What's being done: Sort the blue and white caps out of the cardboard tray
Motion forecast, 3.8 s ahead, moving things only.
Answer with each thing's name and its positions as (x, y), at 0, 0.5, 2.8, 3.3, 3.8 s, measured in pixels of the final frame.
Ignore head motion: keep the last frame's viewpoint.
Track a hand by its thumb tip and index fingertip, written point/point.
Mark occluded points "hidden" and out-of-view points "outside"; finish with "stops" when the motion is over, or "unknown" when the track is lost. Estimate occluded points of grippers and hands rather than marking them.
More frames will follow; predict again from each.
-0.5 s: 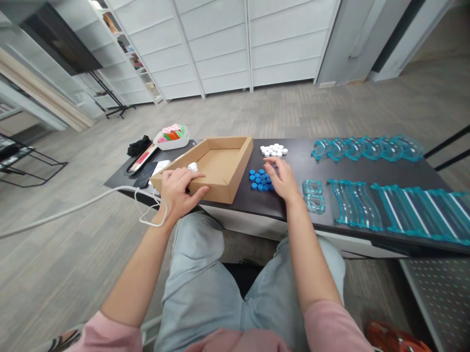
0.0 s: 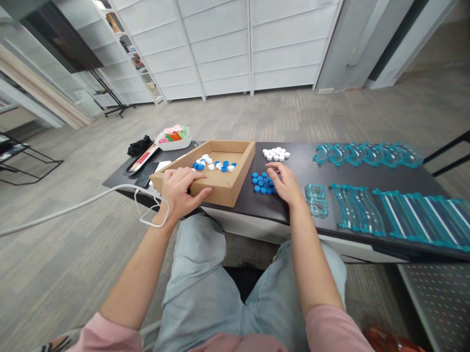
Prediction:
white hexagonal cap: (231, 168) (231, 168) (275, 147) hidden hidden
blue hexagonal cap: hidden (202, 175) (202, 175) (202, 175) (252, 157)
left hand: (209, 186)/(206, 180) (213, 199)/(209, 194) outside unknown
right hand: (266, 168)/(263, 168) (265, 169)/(263, 171) (293, 149)/(294, 148) (217, 180)/(212, 177) (260, 165)/(256, 160)

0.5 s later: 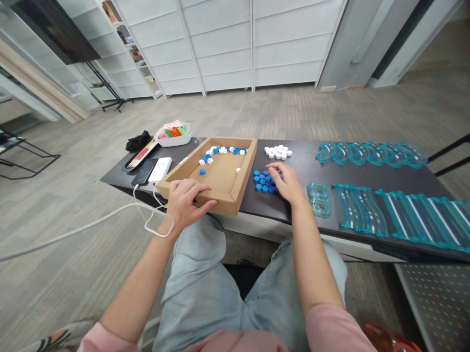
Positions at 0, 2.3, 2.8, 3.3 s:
white hexagonal cap: (238, 170) (279, 145) hidden hidden
blue hexagonal cap: (202, 172) (202, 172) (202, 172) (254, 154)
left hand: (214, 198)/(211, 192) outside unknown
right hand: (268, 168)/(265, 170) (295, 148)/(297, 147) (218, 177)/(213, 175) (262, 163)/(258, 158)

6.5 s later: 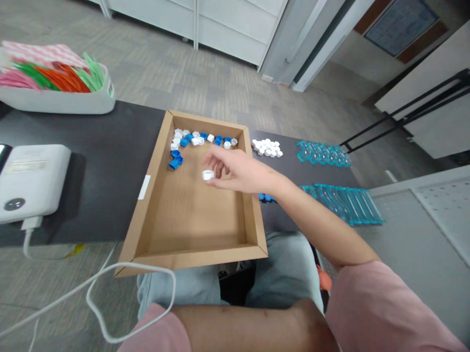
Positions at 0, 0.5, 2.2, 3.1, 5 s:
white hexagonal cap: (208, 175) (290, 140) hidden hidden hidden
blue hexagonal cap: hidden (175, 160) (217, 152) (282, 188) hidden
blue hexagonal cap: (174, 164) (174, 164) (174, 164) (174, 164) (277, 174)
left hand: (332, 348)/outside outside (334, 349)/outside outside outside
right hand: (209, 179)/(199, 171) (283, 143)/(292, 139) (210, 162)/(210, 152) (271, 183)/(273, 171) (278, 179)/(270, 169)

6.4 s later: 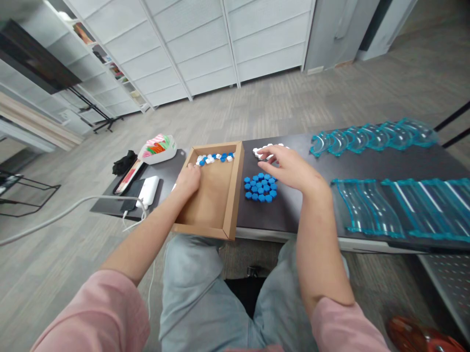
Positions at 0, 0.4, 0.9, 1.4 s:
blue hexagonal cap: hidden (217, 169) (284, 196) (282, 194)
left hand: (194, 174)/(197, 172) (215, 173)/(218, 167) (279, 197)/(284, 195) (213, 159)/(213, 154)
right hand: (258, 165)/(254, 158) (264, 160)/(262, 154) (281, 154)/(281, 145) (280, 154)/(279, 146)

